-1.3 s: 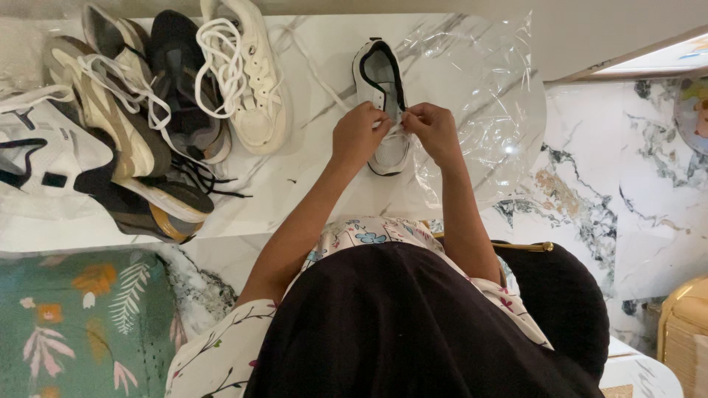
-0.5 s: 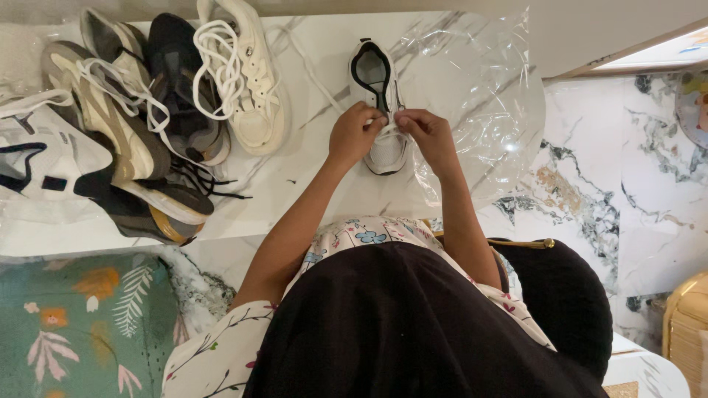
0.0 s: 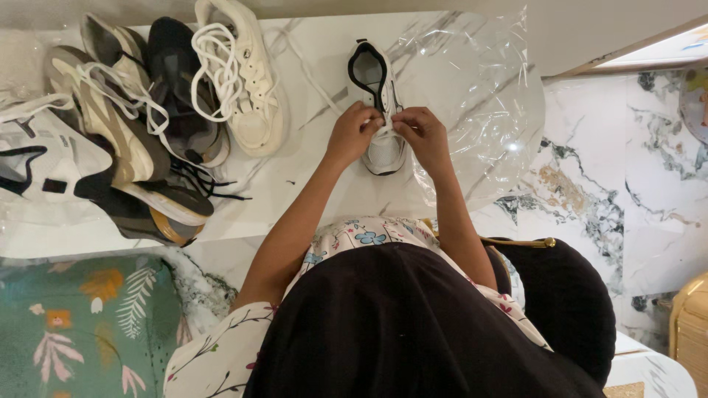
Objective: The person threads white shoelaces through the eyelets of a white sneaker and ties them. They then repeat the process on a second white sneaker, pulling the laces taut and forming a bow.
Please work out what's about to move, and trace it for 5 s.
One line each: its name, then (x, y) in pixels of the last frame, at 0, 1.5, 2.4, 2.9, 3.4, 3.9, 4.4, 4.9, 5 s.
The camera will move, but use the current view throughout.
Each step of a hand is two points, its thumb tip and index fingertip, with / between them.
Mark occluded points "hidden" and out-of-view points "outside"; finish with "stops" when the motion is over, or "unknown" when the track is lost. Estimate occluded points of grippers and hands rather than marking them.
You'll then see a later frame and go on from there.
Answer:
left hand: (382, 121)/(380, 121) (383, 126)/(378, 123) (385, 127)/(379, 125) (388, 128)/(382, 126) (390, 135)/(382, 128) (390, 138)/(382, 125) (387, 139)/(383, 125) (375, 122)/(383, 121) (374, 123)/(382, 123)
right hand: (397, 124)/(395, 118) (429, 104)/(425, 105) (410, 107)/(414, 120) (422, 101)/(425, 117) (430, 101)/(432, 118) (426, 102)/(424, 112) (446, 97)/(434, 104) (434, 99)/(424, 103) (408, 112)/(405, 113)

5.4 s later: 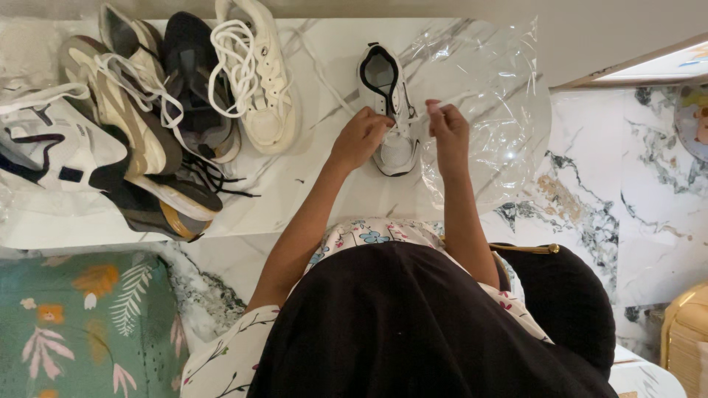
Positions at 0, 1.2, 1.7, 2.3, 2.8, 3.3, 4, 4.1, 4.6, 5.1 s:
left hand: (383, 125)/(391, 126) (393, 125)/(391, 128) (395, 130)/(390, 127) (392, 130)/(386, 126) (387, 129)/(390, 123) (391, 130)/(387, 125) (373, 116)/(380, 100) (381, 126)/(380, 108) (379, 122)/(376, 113) (371, 124)/(362, 123)
right hand: (433, 108)/(427, 113) (415, 138)/(411, 131) (418, 114)/(420, 115) (401, 120)/(405, 123) (416, 118)/(415, 120) (401, 125)/(406, 127) (417, 117)/(414, 116) (421, 116)/(419, 114) (435, 114)/(430, 116) (494, 122)/(487, 121)

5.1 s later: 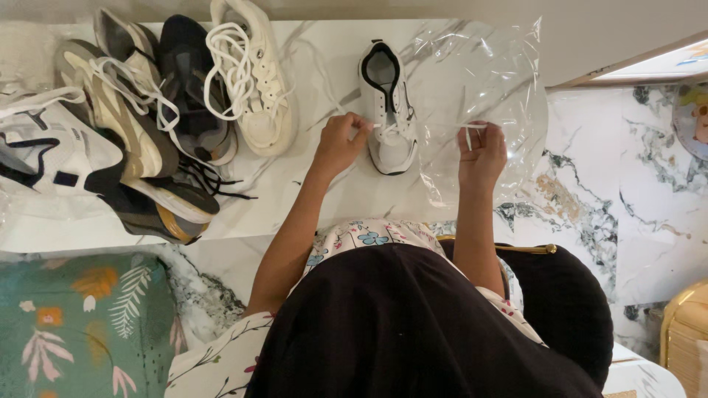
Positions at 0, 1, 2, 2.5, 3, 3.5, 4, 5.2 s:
white shoelace: (389, 128) (387, 129) (400, 126) (405, 125) (412, 122) (417, 127) (421, 140) (418, 134)
left hand: (370, 128)/(362, 127) (356, 120)/(352, 112) (388, 125)/(390, 116) (403, 131)/(401, 122) (406, 136)/(398, 135) (408, 136)/(401, 136) (413, 142)/(405, 139) (414, 134)/(407, 132)
right hand: (494, 127)/(487, 126) (469, 146)/(469, 141) (532, 158)/(530, 161) (416, 133)/(413, 127) (464, 118)/(457, 112) (579, 139)/(572, 128) (644, 192)/(642, 183) (571, 161)/(558, 147)

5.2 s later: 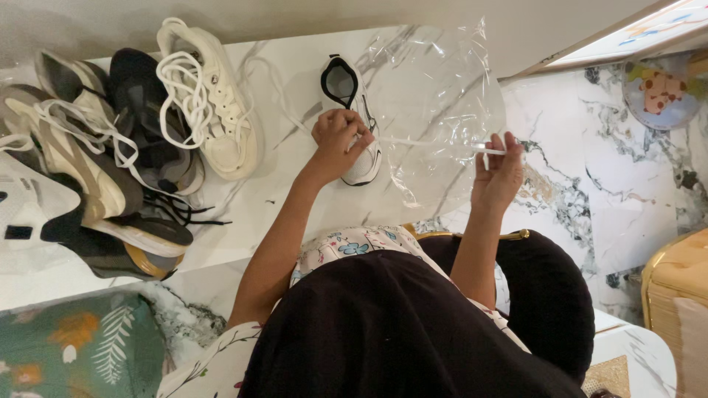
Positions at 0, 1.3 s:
white shoelace: (375, 139) (358, 144)
left hand: (371, 140)/(365, 139) (338, 146)/(332, 145)
right hand: (519, 147)/(507, 135) (617, 168)/(625, 150)

